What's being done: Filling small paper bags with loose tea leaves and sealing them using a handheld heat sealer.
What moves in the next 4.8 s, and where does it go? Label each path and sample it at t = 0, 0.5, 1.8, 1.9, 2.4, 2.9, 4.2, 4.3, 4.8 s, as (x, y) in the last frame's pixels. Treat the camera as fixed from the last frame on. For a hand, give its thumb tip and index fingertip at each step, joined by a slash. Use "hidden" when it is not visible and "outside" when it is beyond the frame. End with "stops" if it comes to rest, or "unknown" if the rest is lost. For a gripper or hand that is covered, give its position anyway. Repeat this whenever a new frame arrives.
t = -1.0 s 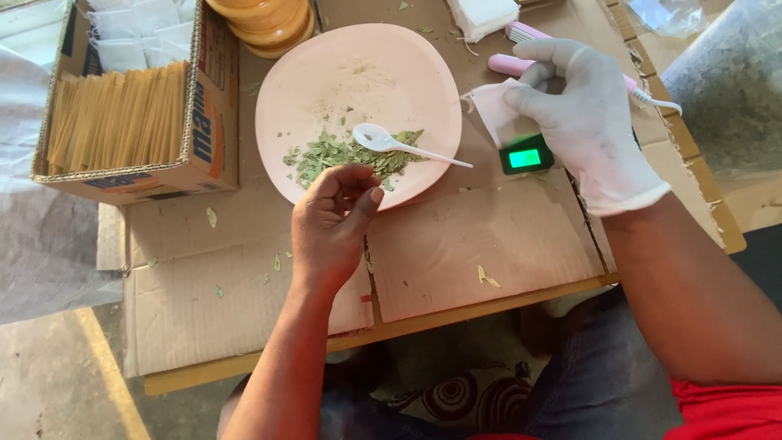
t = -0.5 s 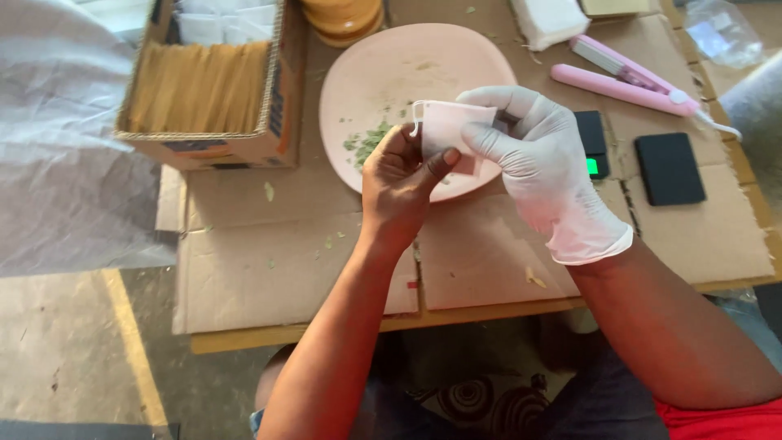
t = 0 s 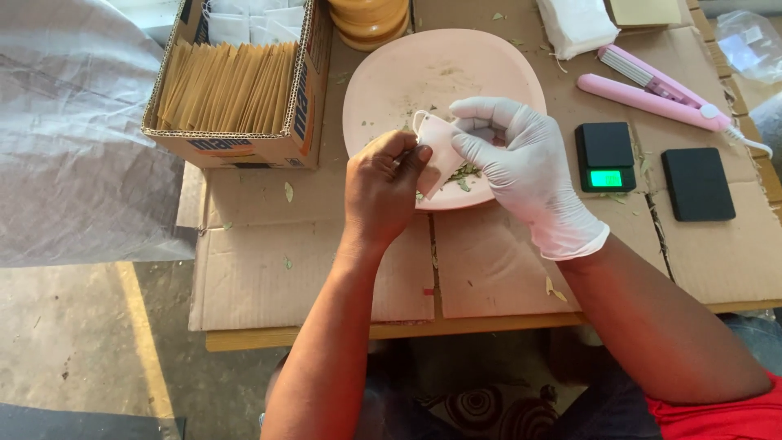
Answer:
white paper tea bag: (437, 152) (432, 156) (435, 127) (435, 128) (424, 136) (437, 133) (436, 140) stops
white plastic spoon: hidden hidden hidden hidden (462, 140) (482, 146) (470, 145) stops
left hand: (424, 143)/(424, 159) (430, 146)/(424, 150) (435, 157)/(421, 125) (429, 156)/(419, 124) (403, 160)/(413, 124) (399, 149)/(429, 121) (393, 149)/(432, 127) (393, 147)/(435, 123) (392, 142)/(433, 121)
right hand: (443, 138)/(453, 113) (433, 142)/(443, 120) (455, 123)/(458, 122) (458, 121)/(457, 120) (472, 118)/(470, 110) (465, 135)/(454, 100) (460, 137)/(451, 92) (458, 145)/(436, 119) (455, 141)/(441, 103)

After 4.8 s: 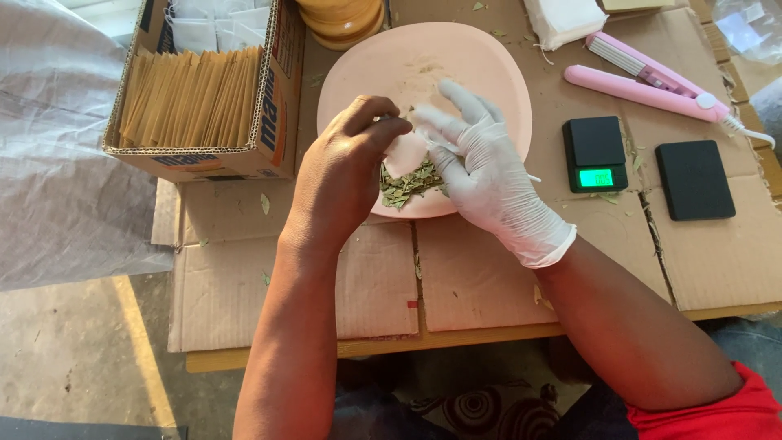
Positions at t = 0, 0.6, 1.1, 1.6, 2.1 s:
right hand: (431, 146)/(415, 107) (439, 149)/(415, 126) (433, 145)/(422, 104) (435, 148)/(412, 117) (440, 138)/(429, 141)

